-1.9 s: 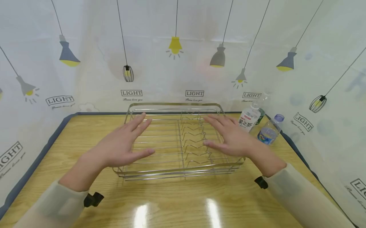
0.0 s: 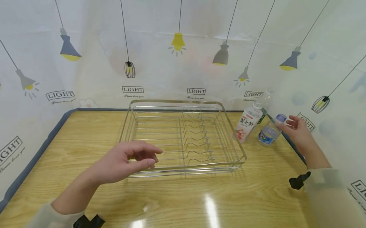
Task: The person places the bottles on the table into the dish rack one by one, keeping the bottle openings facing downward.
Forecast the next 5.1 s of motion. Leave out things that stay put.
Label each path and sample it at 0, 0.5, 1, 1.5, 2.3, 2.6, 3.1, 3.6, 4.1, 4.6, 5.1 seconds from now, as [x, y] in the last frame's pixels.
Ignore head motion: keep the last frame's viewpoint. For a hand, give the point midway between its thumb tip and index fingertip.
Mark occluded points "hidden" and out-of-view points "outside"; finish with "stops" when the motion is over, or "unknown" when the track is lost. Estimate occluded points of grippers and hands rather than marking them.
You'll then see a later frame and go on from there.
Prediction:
small clear bottle with blue label: [271, 130] [272, 130] [277, 127] [298, 107] [258, 105] [242, 112] [210, 121] [188, 126] [182, 131] [182, 128] [180, 128]
left hand: [159, 156] [158, 143] [158, 141] [159, 140] [158, 140] [160, 140] [167, 134] [179, 124] [180, 127] [179, 124] [174, 124]
right hand: [280, 119] [272, 124] [274, 124] [292, 107] [256, 106] [240, 112] [210, 121] [189, 127] [183, 131] [186, 130] [192, 131]

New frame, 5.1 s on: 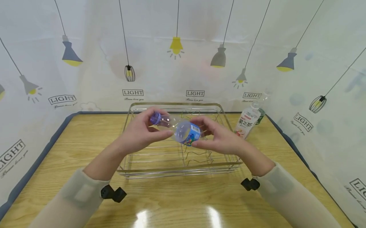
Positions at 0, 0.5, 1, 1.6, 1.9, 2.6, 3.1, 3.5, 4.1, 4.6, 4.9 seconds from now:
small clear bottle with blue label: [178, 129] [178, 130] [178, 128] [179, 129] [180, 130] [179, 129] [181, 124] [181, 122] [180, 120] stops
left hand: [172, 125] [169, 128] [171, 124] [171, 127] [174, 130] [175, 132] [175, 130] [177, 125] [175, 119] stops
right hand: [191, 132] [193, 132] [196, 129] [197, 126] [196, 126] [196, 122] [196, 116] [194, 110] [189, 108] [185, 115] [185, 113]

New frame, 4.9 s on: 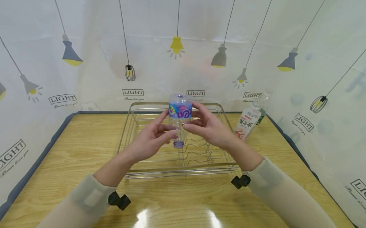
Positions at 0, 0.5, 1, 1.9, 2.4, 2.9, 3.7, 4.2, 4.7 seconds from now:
small clear bottle with blue label: [180, 119] [179, 120] [178, 118] [183, 107] [180, 99] [170, 89] [148, 82] [143, 92] [144, 103]
left hand: [173, 119] [173, 119] [170, 119] [126, 145] [124, 154] stops
right hand: [185, 113] [184, 114] [182, 112] [187, 103] [183, 95] [175, 86] [152, 81] [148, 89] [148, 101]

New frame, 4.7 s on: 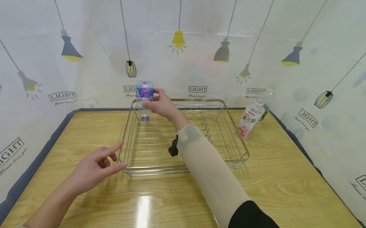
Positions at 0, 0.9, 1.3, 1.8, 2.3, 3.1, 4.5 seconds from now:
small clear bottle with blue label: [145, 100] [145, 106] [144, 106] [142, 111] stops
right hand: [150, 97] [150, 105] [149, 107] [147, 110] [147, 109] [147, 109] [150, 107]

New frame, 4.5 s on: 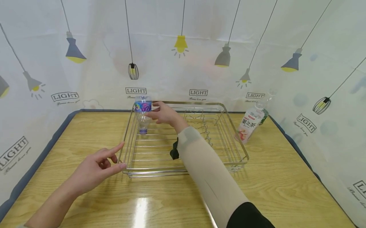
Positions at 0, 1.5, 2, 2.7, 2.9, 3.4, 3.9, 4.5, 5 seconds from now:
white and pink peach tea bottle: [250, 124] [250, 124] [250, 124] [250, 124] [250, 124] [254, 124] [254, 124] [258, 118] [266, 106]
left hand: [129, 151] [130, 151] [133, 146] [165, 139] [169, 140] [176, 146] [175, 147] [174, 145] [175, 141]
right hand: [151, 109] [184, 98] [217, 107] [263, 106] [267, 108] [257, 116] [250, 119] [256, 111] [258, 99]

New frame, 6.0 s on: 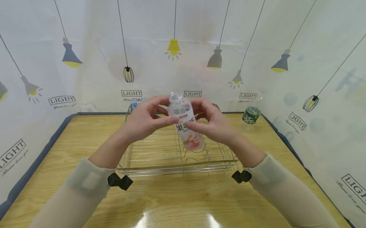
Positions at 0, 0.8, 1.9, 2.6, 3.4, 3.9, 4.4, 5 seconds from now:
white and pink peach tea bottle: [186, 123] [179, 126] [175, 120] [177, 124] [177, 125] [176, 121] [174, 113] [177, 110]
left hand: [179, 110] [172, 115] [159, 116] [157, 115] [169, 129] [168, 126] [167, 122] [172, 120]
right hand: [186, 115] [183, 118] [193, 127] [198, 123] [195, 119] [197, 112] [194, 113] [182, 113]

